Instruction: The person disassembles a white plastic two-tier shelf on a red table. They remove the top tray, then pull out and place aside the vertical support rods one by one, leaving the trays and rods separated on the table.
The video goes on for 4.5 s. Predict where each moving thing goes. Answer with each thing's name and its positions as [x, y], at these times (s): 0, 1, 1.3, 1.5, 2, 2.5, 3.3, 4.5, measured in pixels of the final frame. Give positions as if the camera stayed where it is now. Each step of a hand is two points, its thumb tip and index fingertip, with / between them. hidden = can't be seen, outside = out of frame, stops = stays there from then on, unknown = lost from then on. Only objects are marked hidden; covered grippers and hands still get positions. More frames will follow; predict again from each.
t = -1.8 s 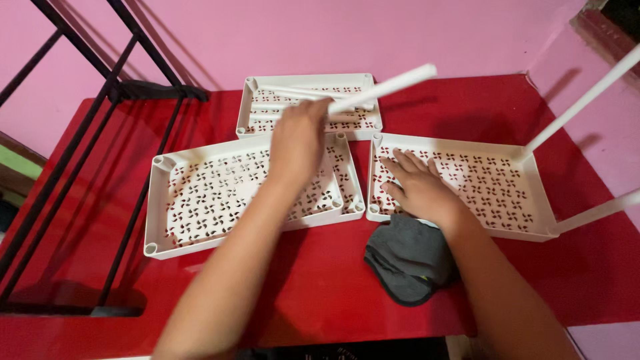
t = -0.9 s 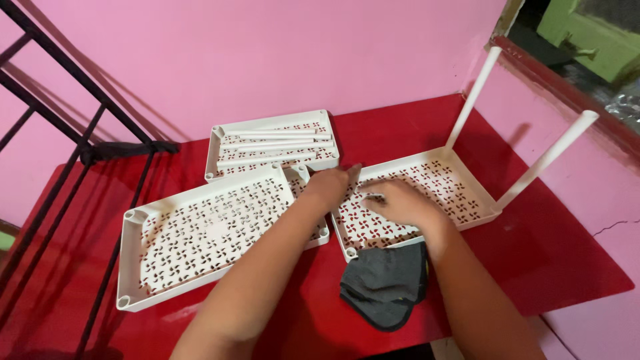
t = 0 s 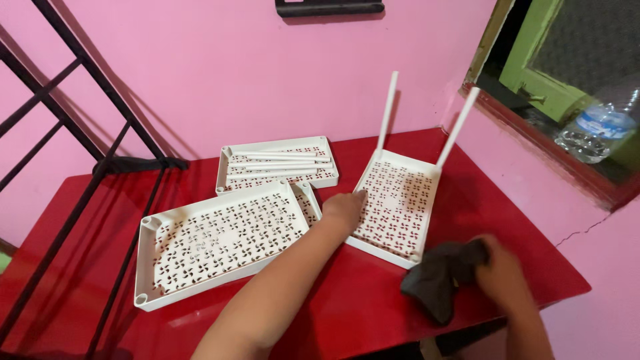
white perforated plastic tray: [394, 206] [401, 236] [411, 236] [410, 241] [402, 235] [406, 243] stops
dark gray cloth: [440, 275] [459, 193] stops
white plastic rod: [387, 112] [342, 142] [351, 145] [352, 145] [354, 142] [349, 150] stops
white plastic rod: [458, 127] [399, 126] [406, 126] [407, 126] [403, 113] [398, 129] [404, 126] [406, 126]
left hand: [353, 211]/[357, 198] [362, 244]/[368, 223] [360, 252]/[366, 226] [360, 252]/[367, 230] [361, 266]/[370, 238] [358, 261]/[365, 245] [361, 255]/[363, 246] [358, 252]/[365, 244]
right hand: [480, 259]/[475, 242] [336, 184]/[342, 174] [337, 190]/[353, 188] [333, 188]/[345, 181] [332, 189]/[345, 193] [327, 193]/[343, 193] [330, 193]/[341, 190] [333, 191]/[338, 186]

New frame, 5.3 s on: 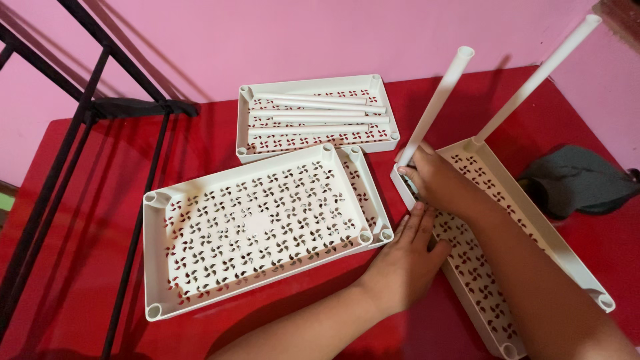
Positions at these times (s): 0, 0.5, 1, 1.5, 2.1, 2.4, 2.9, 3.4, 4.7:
white perforated plastic tray: [497, 245] [497, 245] [496, 244] [495, 243] [490, 240] [496, 239] [495, 240] [494, 241] [522, 233]
white plastic rod: [434, 107] [436, 107] [456, 79] [366, 121] [300, 139] stops
white plastic rod: [538, 79] [538, 79] [538, 79] [538, 79] [538, 79] [534, 78] [535, 78] [536, 80] [466, 126]
left hand: [432, 258]/[440, 247] [433, 259]/[439, 247] [433, 259]/[440, 245] [431, 258]/[440, 244] [427, 261]/[441, 245] [433, 258]/[445, 244] [434, 258]/[448, 242] [433, 258]/[447, 242] [465, 305]/[449, 260]
right hand: [400, 168]/[404, 160] [398, 170]/[405, 162] [409, 151]/[416, 145] [420, 143]/[417, 113] [502, 123]/[523, 105] [466, 138]/[485, 136] [471, 136]/[483, 138] [466, 137]/[483, 141] [414, 157]/[434, 178]

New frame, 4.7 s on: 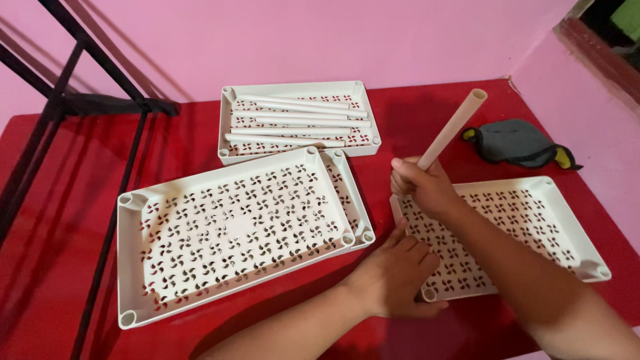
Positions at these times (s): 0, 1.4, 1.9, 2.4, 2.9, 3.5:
white plastic rod: [447, 134] [441, 135] [457, 124] [401, 113] [301, 119] [315, 118]
left hand: [443, 309]/[428, 263] [435, 309]/[423, 263] [433, 309]/[426, 260] [434, 313]/[427, 257] [430, 310]/[423, 263] [415, 281]/[412, 265]
right hand: [396, 161]/[415, 183] [394, 159]/[389, 171] [404, 154]/[384, 173] [400, 159]/[399, 142] [352, 140]/[342, 102] [483, 259]/[484, 228]

